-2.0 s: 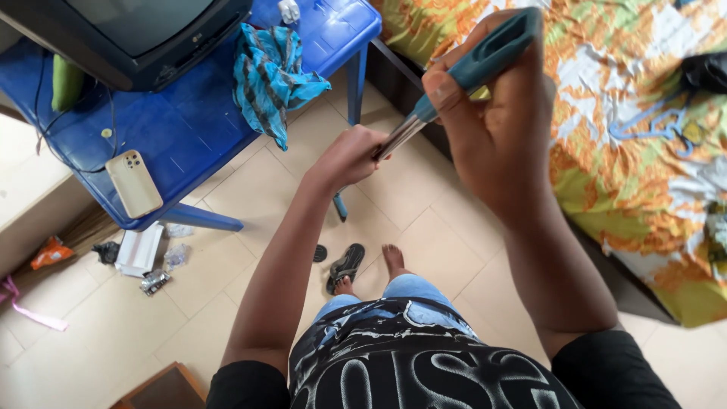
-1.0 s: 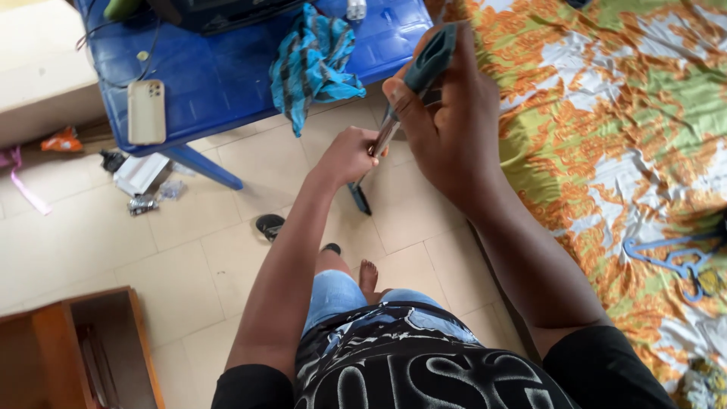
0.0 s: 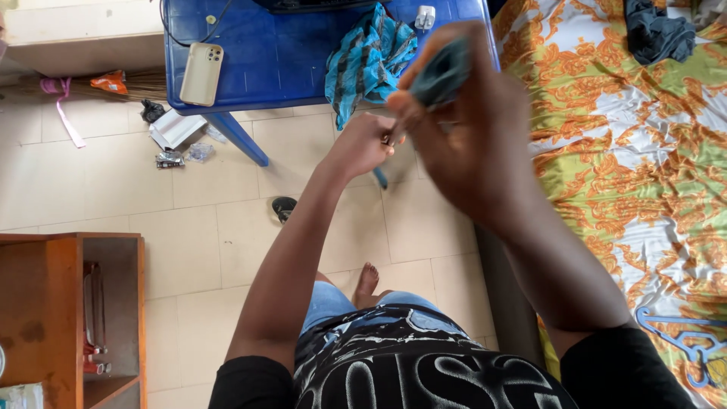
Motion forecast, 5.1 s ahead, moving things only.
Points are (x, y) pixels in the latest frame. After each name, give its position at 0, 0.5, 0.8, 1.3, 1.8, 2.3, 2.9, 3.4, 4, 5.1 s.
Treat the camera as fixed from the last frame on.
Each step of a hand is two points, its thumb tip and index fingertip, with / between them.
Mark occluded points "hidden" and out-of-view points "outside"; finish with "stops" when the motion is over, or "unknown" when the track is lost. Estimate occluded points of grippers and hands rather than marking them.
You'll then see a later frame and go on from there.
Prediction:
broom with metal pole and teal grip: (395, 132) (366, 112) (336, 122) (290, 119) (278, 119) (297, 124) (336, 169) (373, 210) (350, 207) (290, 184)
left hand: (390, 150)/(393, 143) (378, 136)/(381, 123) (343, 148)/(350, 141) (306, 144)/(317, 138) (306, 144)/(312, 136) (317, 146)/(324, 141) (352, 189)/(360, 184) (378, 230)/(393, 220) (350, 214)/(358, 216) (300, 189)/(311, 194)
right hand: (395, 95)/(429, 61) (331, 104)/(351, 74) (302, 79)/(328, 56) (255, 65)/(279, 41) (211, 75)/(246, 46) (232, 83)/(261, 65) (294, 133)/(318, 126) (334, 190)/(359, 178) (341, 186)/(373, 190) (266, 152)/(306, 138)

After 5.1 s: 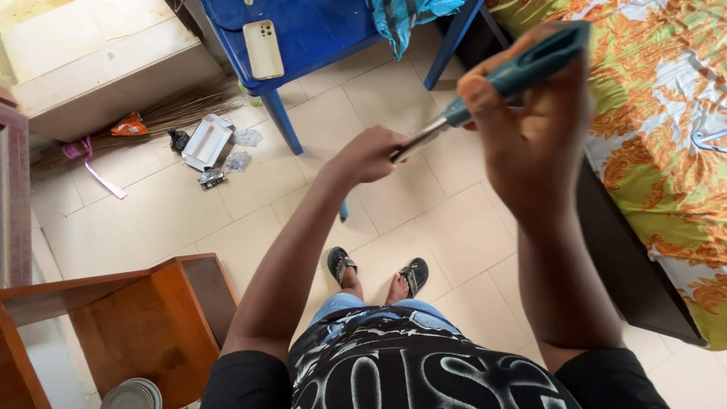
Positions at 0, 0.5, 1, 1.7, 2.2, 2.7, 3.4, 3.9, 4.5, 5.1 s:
broom with metal pole and teal grip: (413, 142) (430, 164) (357, 165) (362, 151) (414, 132) (414, 124) (369, 137) (383, 158) (357, 181) (308, 179)
left hand: (387, 160)/(400, 162) (429, 190)/(430, 180) (354, 183)/(363, 180) (346, 169)/(360, 165) (412, 160)/(412, 151) (414, 138)/(413, 122) (366, 162)/(362, 155) (373, 182)/(373, 172) (373, 198)/(372, 192) (323, 188)/(322, 182)
right hand: (470, 79)/(517, 47) (419, 114)/(457, 104) (341, 136)/(380, 114) (375, 114)/(419, 77) (405, 103)/(440, 63) (402, 107)/(431, 65) (373, 104)/(392, 60) (403, 136)/(419, 76) (300, 160)/(313, 109) (259, 167)/(274, 120)

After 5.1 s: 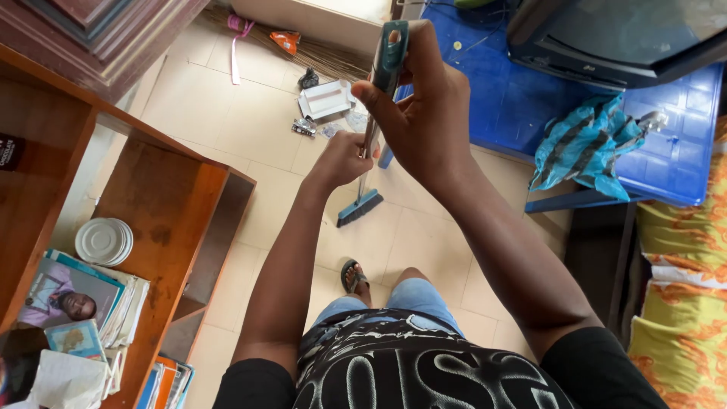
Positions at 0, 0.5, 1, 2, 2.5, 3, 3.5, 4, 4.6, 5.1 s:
broom with metal pole and teal grip: (370, 136) (372, 124) (370, 151) (346, 190) (343, 187) (340, 181) (324, 191) (314, 195) (331, 187) (323, 166)
left hand: (371, 160)/(374, 155) (368, 142)/(372, 136) (362, 167)/(367, 163) (353, 207)/(353, 204) (349, 183)/(348, 179) (354, 173)/(349, 173) (330, 199)/(324, 191) (315, 206)/(317, 196) (340, 179)/(339, 162) (351, 161)/(344, 157)
right hand: (352, 83)/(393, 53) (355, 72)/(399, 35) (375, 76)/(382, 25) (313, 153)/(319, 104) (318, 184)/(320, 139) (319, 190)/(312, 144) (304, 136)/(318, 83) (294, 153)/(321, 114) (303, 184)/(312, 137) (312, 190)/(309, 154)

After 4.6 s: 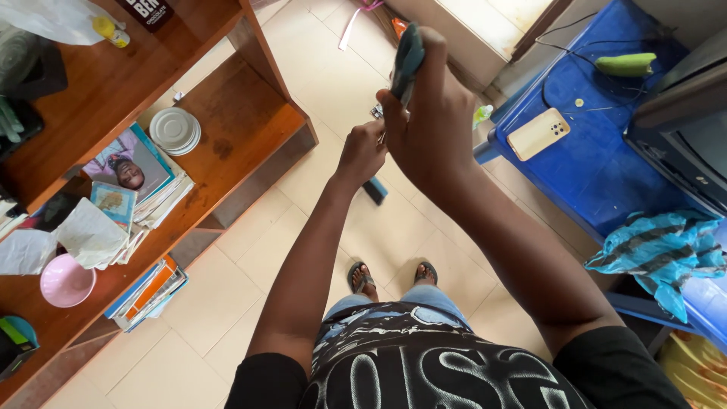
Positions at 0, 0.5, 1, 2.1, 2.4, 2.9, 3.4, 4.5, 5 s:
broom with metal pole and teal grip: (385, 127) (389, 104) (434, 94) (454, 69) (459, 59) (482, 60) (473, 74) (485, 51) (487, 52)
left hand: (388, 139)/(395, 124) (406, 127)/(402, 121) (409, 126)/(424, 112) (442, 96)/(444, 85) (446, 82)/(449, 73) (453, 106)/(461, 88) (450, 119)/(451, 105) (469, 83)/(467, 69) (458, 101)/(461, 83)
right hand: (378, 89)/(415, 38) (382, 98)/(405, 51) (491, 0)/outside (473, 26)/outside (479, 9)/outside outside outside (516, 3)/outside outside

